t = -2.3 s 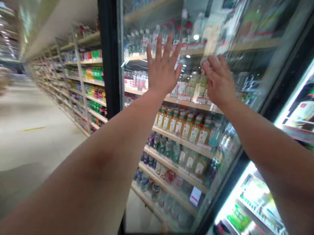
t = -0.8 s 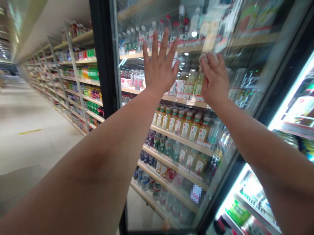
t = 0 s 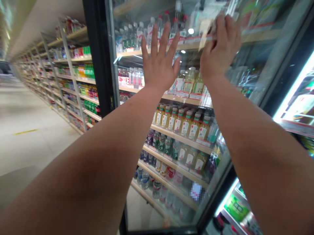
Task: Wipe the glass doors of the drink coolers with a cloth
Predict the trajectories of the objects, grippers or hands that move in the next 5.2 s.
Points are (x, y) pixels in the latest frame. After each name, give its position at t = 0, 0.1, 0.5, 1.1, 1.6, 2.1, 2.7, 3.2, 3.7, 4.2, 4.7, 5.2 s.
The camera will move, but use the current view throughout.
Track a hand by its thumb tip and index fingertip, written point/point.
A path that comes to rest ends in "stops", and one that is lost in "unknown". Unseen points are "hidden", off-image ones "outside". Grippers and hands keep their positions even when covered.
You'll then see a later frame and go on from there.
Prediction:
off-white patterned cloth: (213, 31) (194, 38) (214, 28) (192, 40) (194, 39) (190, 48) (202, 44) (209, 38) (209, 38) (216, 43) (214, 43) (202, 44)
left hand: (179, 62)/(184, 33) (179, 60)/(185, 32) (179, 62)/(183, 32) (180, 60)/(185, 31) (181, 61)/(187, 30) (183, 59)/(187, 30) (183, 62)/(182, 33) (178, 60)/(182, 33) (186, 67)/(187, 29) (184, 60)/(185, 29) (184, 67)/(187, 30) (185, 67)/(188, 29)
right hand: (214, 42)/(218, 17) (195, 51)/(191, 29) (213, 43)/(219, 16) (191, 52)/(189, 31) (194, 54)/(193, 31) (191, 62)/(185, 40) (201, 54)/(201, 33) (205, 54)/(206, 31) (207, 55)/(207, 31) (215, 54)/(217, 30) (214, 55)/(216, 33) (200, 57)/(196, 38)

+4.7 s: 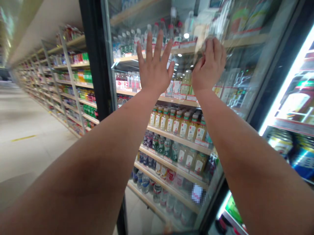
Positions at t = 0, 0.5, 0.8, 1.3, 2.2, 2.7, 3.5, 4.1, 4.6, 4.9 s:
off-white patterned cloth: (205, 48) (194, 49) (204, 49) (199, 49) (195, 55) (179, 63) (184, 60) (180, 62) (188, 58) (178, 64)
left hand: (177, 71)/(178, 37) (178, 71)/(179, 36) (176, 67)/(179, 37) (176, 67)/(178, 37) (173, 65)/(176, 40) stops
right hand: (205, 59)/(206, 39) (192, 61)/(188, 44) (205, 58)/(203, 38) (199, 61)/(198, 42) (195, 66)/(190, 48) (184, 71)/(176, 57) (187, 67)/(180, 54) (184, 67)/(176, 56) (192, 64)/(183, 51) (184, 70)/(174, 58)

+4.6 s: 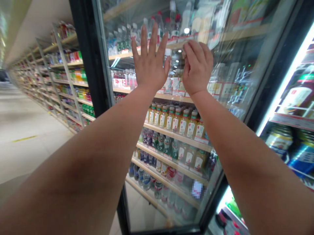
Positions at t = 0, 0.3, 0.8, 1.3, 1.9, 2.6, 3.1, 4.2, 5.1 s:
off-white patterned cloth: (185, 52) (175, 59) (177, 57) (177, 57) (199, 48) (199, 49) (197, 50) (180, 33) (173, 56)
left hand: (170, 60)/(173, 33) (169, 60)/(172, 33) (170, 59)/(172, 33) (170, 59)/(172, 32) (170, 60)/(171, 33) (170, 60)/(170, 33) (169, 62)/(172, 33) (170, 59)/(173, 32) (173, 67)/(179, 48)
right hand: (189, 58)/(180, 44) (181, 65)/(171, 53) (182, 65)/(172, 52) (184, 66)/(174, 51) (201, 60)/(198, 40) (200, 60)/(196, 41) (200, 62)/(195, 41) (183, 49)/(174, 26) (199, 50)/(197, 22)

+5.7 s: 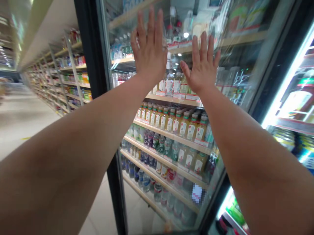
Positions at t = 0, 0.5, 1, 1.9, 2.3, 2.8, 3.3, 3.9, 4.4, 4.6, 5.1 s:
off-white patterned cloth: (152, 38) (151, 29) (151, 17) (139, 20) (162, 25) (146, 11) (143, 11) (173, 45) (173, 40) (145, 17) (148, 21)
left hand: (166, 51)/(165, 15) (157, 44)/(160, 18) (158, 32)/(160, 6) (142, 38)/(138, 11) (161, 47)/(169, 26) (153, 36)/(158, 8) (154, 35)/(156, 9) (169, 61)/(183, 52) (170, 66)/(188, 54) (158, 52)/(163, 15) (160, 52)/(161, 14)

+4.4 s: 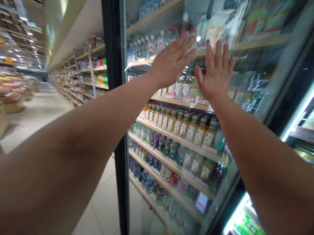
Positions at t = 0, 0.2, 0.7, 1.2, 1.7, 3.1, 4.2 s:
off-white patterned cloth: (188, 44) (162, 23) (166, 27) (165, 33) (158, 36) (185, 48) (169, 34)
left hand: (183, 70)/(203, 58) (172, 56)/(180, 20) (174, 55)/(178, 20) (175, 59)/(179, 27) (172, 48)/(162, 29) (184, 72)/(197, 49) (176, 56)/(183, 28)

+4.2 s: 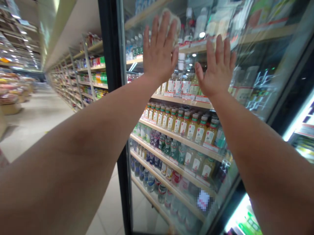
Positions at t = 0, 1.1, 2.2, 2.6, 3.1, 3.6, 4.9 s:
off-white patterned cloth: (170, 27) (186, 52) (164, 31) (189, 59) (198, 65) (213, 58) (225, 62)
left hand: (177, 51)/(184, 21) (183, 73)/(201, 62) (175, 60)/(176, 26) (187, 83)/(195, 49) (180, 65)/(187, 36) (174, 63)/(175, 35) (175, 63)/(178, 28)
right hand: (197, 65)/(206, 37) (198, 65)/(207, 38) (200, 64)/(212, 42) (184, 86)/(185, 60) (196, 75)/(199, 67) (216, 67)/(213, 51) (219, 72)/(223, 55)

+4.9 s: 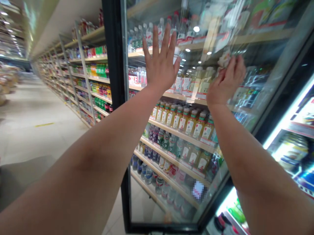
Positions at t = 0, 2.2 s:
off-white patterned cloth: (226, 62) (222, 78)
left hand: (179, 60)/(185, 26) (191, 82)/(188, 87)
right hand: (220, 71)/(225, 55) (220, 80)/(229, 62)

